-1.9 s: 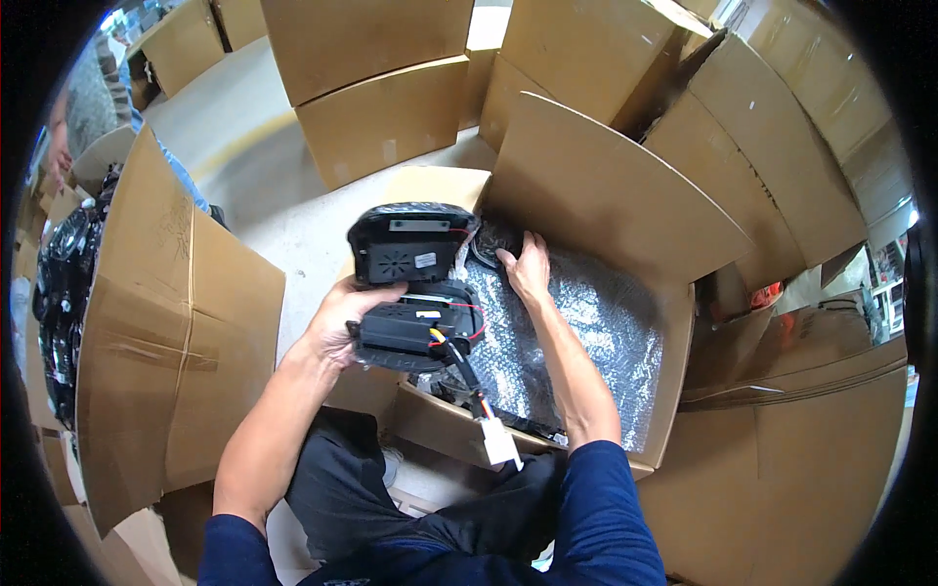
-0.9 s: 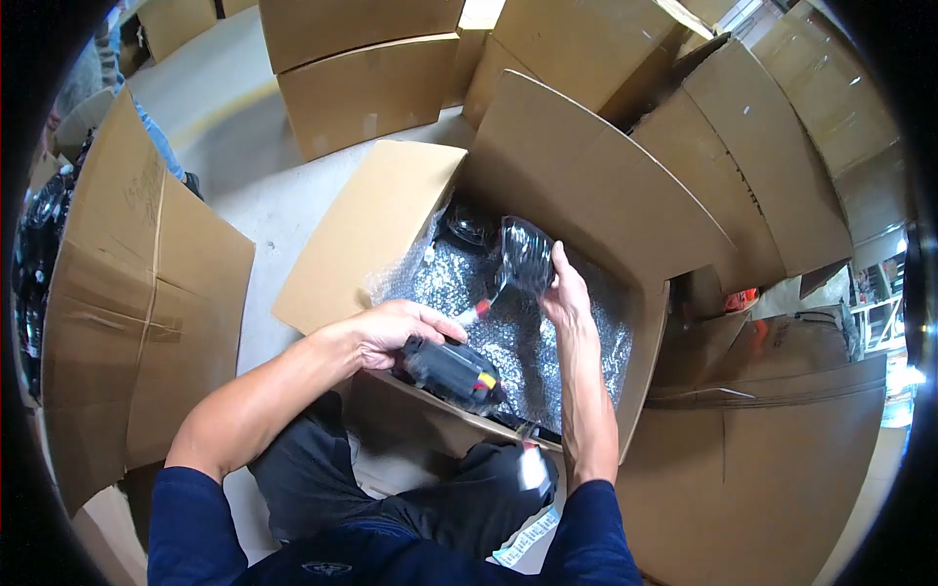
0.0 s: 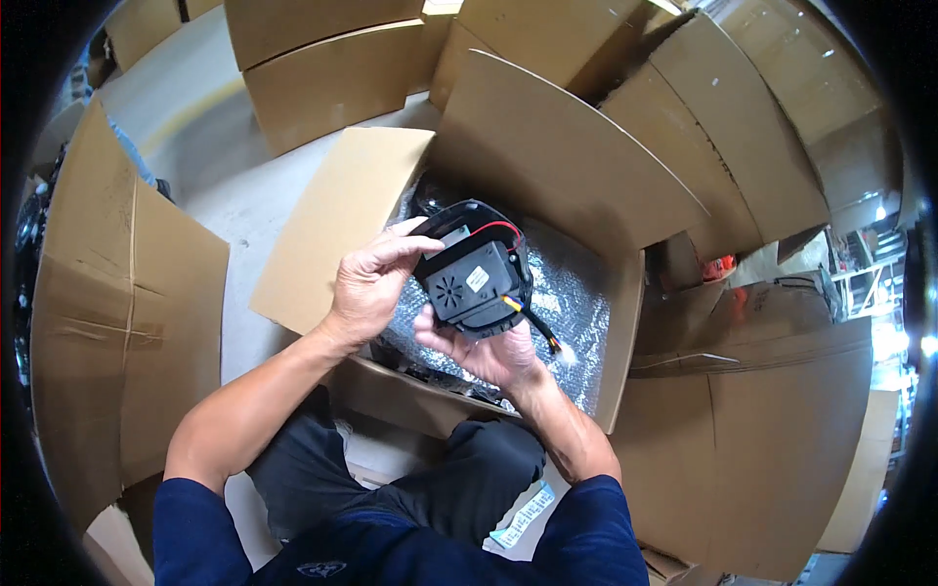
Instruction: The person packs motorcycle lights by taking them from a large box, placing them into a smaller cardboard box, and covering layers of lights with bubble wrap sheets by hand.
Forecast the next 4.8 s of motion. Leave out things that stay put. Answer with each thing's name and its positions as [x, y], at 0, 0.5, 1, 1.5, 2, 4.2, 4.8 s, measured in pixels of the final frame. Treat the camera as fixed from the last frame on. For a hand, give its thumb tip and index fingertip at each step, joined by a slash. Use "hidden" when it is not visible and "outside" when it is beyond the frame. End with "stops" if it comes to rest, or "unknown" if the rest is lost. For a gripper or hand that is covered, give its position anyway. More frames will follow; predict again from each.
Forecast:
black motorcycle light: [472, 271] [552, 248] [529, 239] [543, 246] stops
black motorcycle light: hidden hidden hidden hidden hidden [147, 14] [468, 300]
left hand: [415, 259]/[434, 244] [427, 283]/[445, 271] [430, 270]/[439, 260] [52, 221]/[64, 165] [71, 238]/[83, 185] unknown
right hand: [497, 287]/[436, 287] [569, 238]/[572, 238] [535, 253]/[560, 236] [559, 359]/[569, 343] [553, 366]/[560, 358] [589, 268]/[600, 275] [572, 319]/[522, 287]

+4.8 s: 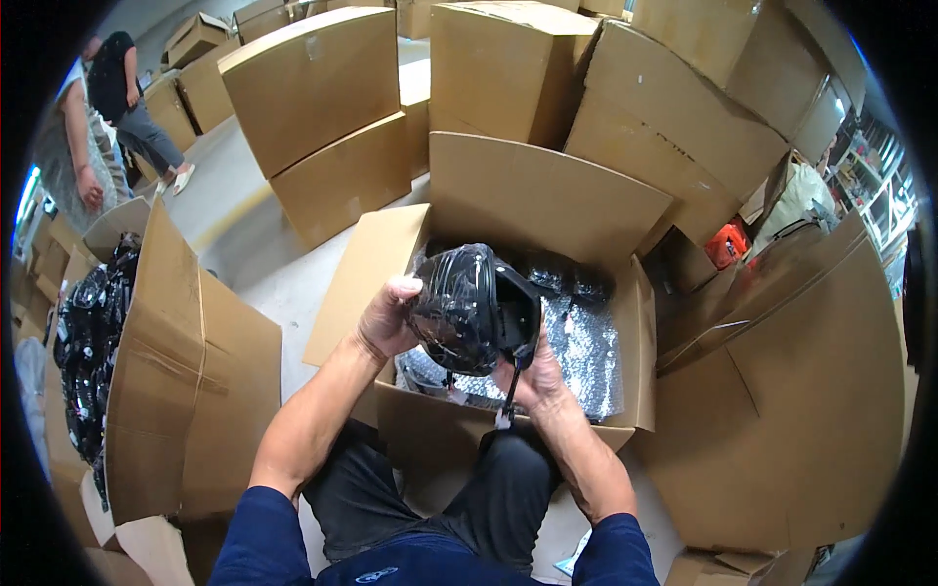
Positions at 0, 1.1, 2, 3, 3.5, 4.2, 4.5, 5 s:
black motorcycle light: [454, 311] [433, 311] stops
black motorcycle light: [510, 311] [445, 291] [495, 313] stops
black motorcycle light: hidden hidden hidden [126, 260] [101, 157] [578, 266] [562, 324] [547, 321]
black motorcycle light: hidden hidden hidden [86, 324] hidden [461, 321] [448, 292] [487, 339]
left hand: [412, 275]/[461, 266] [403, 260]/[421, 272] [107, 257]/[101, 238] [101, 296]/[102, 284] [50, 252]/[47, 212] [444, 320]/[466, 277] [430, 303]/[450, 265] [451, 331]/[465, 330]
right hand: [538, 307]/[497, 295] [461, 280]/[452, 272] [554, 350]/[563, 341] [539, 375]/[550, 370] [442, 326]/[438, 299] [611, 269]/[595, 264] [574, 317]/[576, 328] [494, 367]/[531, 266]

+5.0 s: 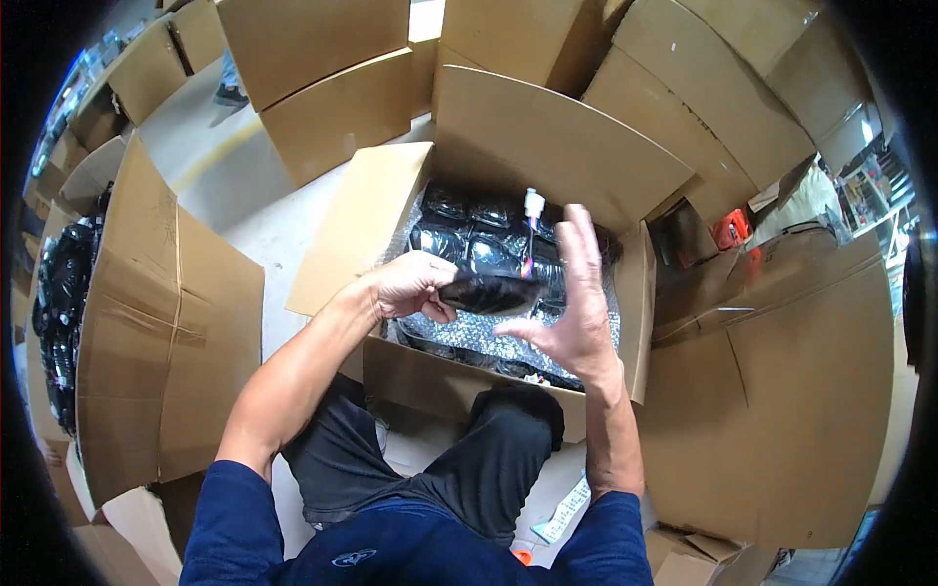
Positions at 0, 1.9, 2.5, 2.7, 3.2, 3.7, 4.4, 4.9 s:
black motorcycle light: [491, 293] hidden hidden hidden hidden [596, 295] stops
black motorcycle light: hidden hidden hidden hidden [42, 309] [199, 217] [429, 294] [435, 304]
black motorcycle light: hidden hidden [99, 306] [100, 302] hidden [264, 20] [372, 159] [391, 171]
left hand: [455, 282]/[471, 282] [423, 246]/[426, 229] [104, 314]/[87, 315] [95, 324]/[92, 315] unknown
right hand: [505, 326]/[560, 220] [591, 305]/[597, 301] [584, 337]/[593, 329] [589, 339]/[598, 331] [560, 293]/[563, 282] [202, 267]/[178, 202] [459, 276]/[456, 279] [467, 296]/[471, 292]

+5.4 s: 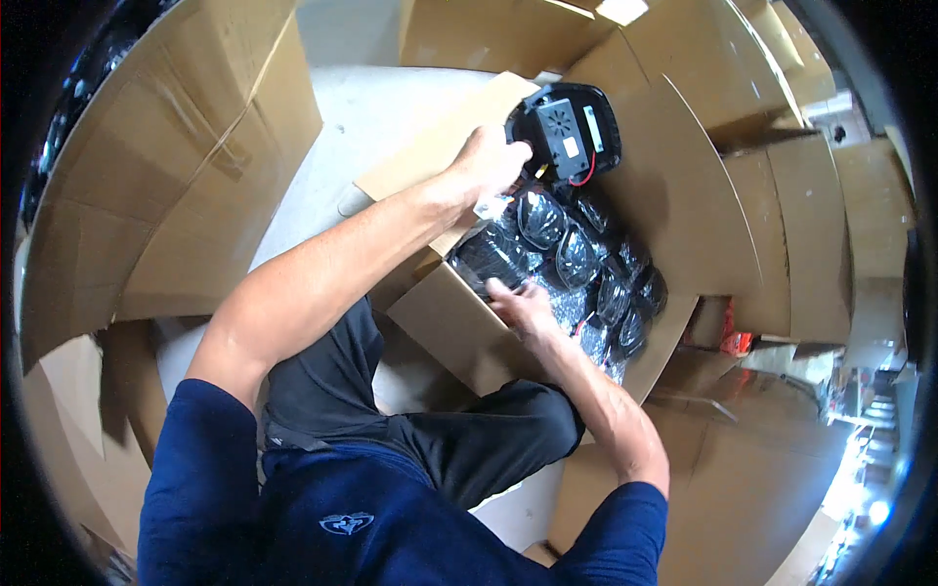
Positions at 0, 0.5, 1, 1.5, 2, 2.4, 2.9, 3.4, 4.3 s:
black motorcycle light: [566, 135] [586, 213] hidden hidden hidden hidden hidden hidden [537, 322]
black motorcycle light: hidden hidden hidden hidden hidden hidden hidden [572, 199] [690, 350]
left hand: [522, 153]/[525, 153] [543, 199]/[564, 177] [572, 252]/[576, 237] unknown
right hand: [489, 285]/[499, 302] [630, 256]/[584, 246] [561, 324]/[547, 346] [568, 226]/[562, 246] [572, 328]/[571, 327] [572, 334]/[572, 331] [501, 116]/[381, 121] [494, 243]/[535, 203] [682, 369]/[703, 361]

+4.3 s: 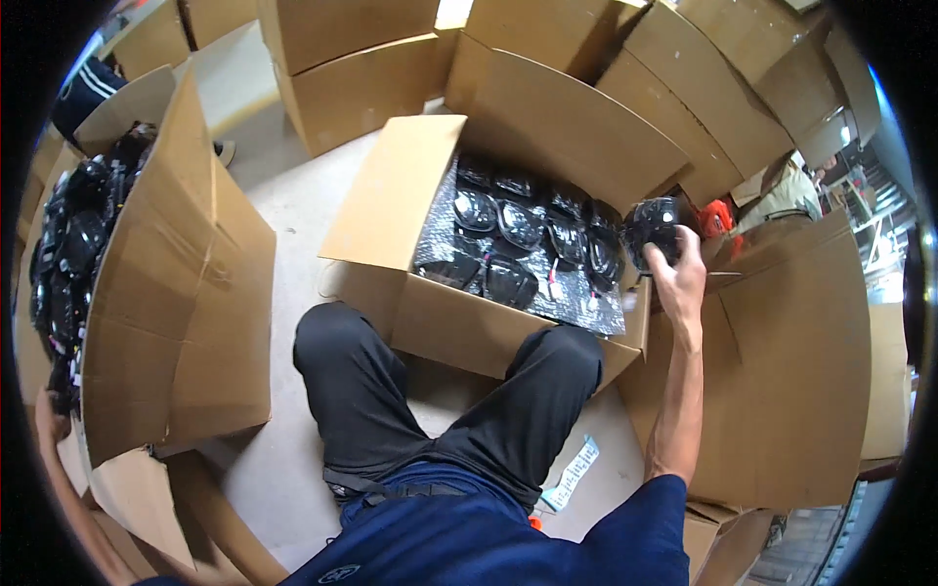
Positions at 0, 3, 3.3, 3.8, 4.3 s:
black motorcycle light: [652, 233] [589, 312] stops
black motorcycle light: [63, 384] [624, 331] stops
small bubble wrap piece: hidden [613, 556] [613, 556] [618, 534] [625, 495]
left hand: [67, 375]/[62, 367] [236, 266]/[250, 233] [380, 288]/[383, 270] [362, 269]/[364, 254] [431, 308]/[436, 290]
right hand: [653, 250]/[668, 235] [543, 493]/[539, 495] [513, 519]/[520, 520] [589, 521]/[597, 519] [676, 523]/[673, 523]

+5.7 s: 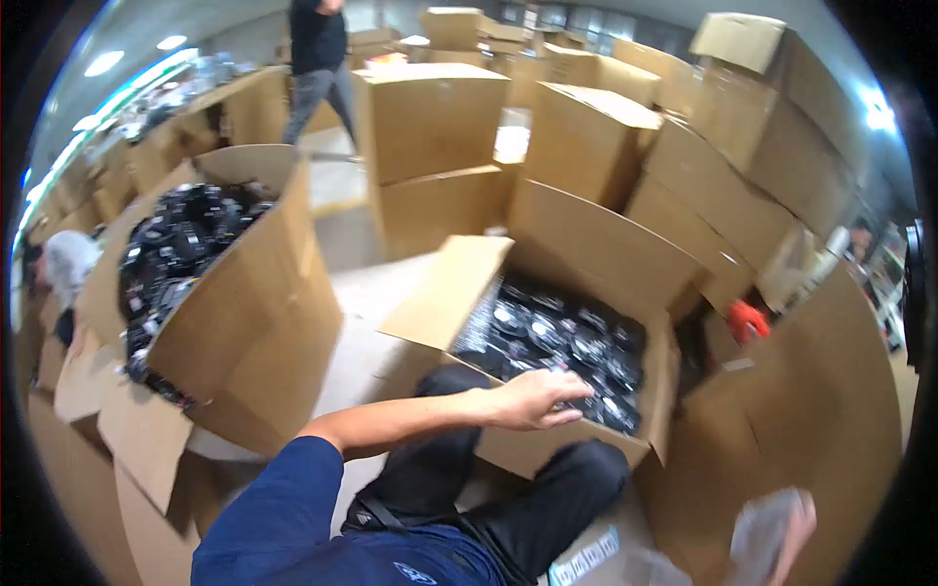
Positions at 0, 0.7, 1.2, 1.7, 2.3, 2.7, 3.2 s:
large bubble wrap sheet: [765, 535] [693, 331] [613, 289] [592, 218] [569, 327] [587, 340] [553, 335]
left hand: [573, 419]/[588, 391] [611, 263]/[615, 244] [601, 205]/[594, 122] [487, 158]/[489, 141] [471, 316]/[497, 307] [506, 387]/[503, 375] [267, 178]/[272, 158]
right hand: [787, 493]/[773, 490] [662, 258]/[655, 238] [616, 206]/[613, 164] [726, 207]/[714, 184] [630, 398]/[626, 394] [623, 416]/[627, 405] [594, 397]/[601, 393]

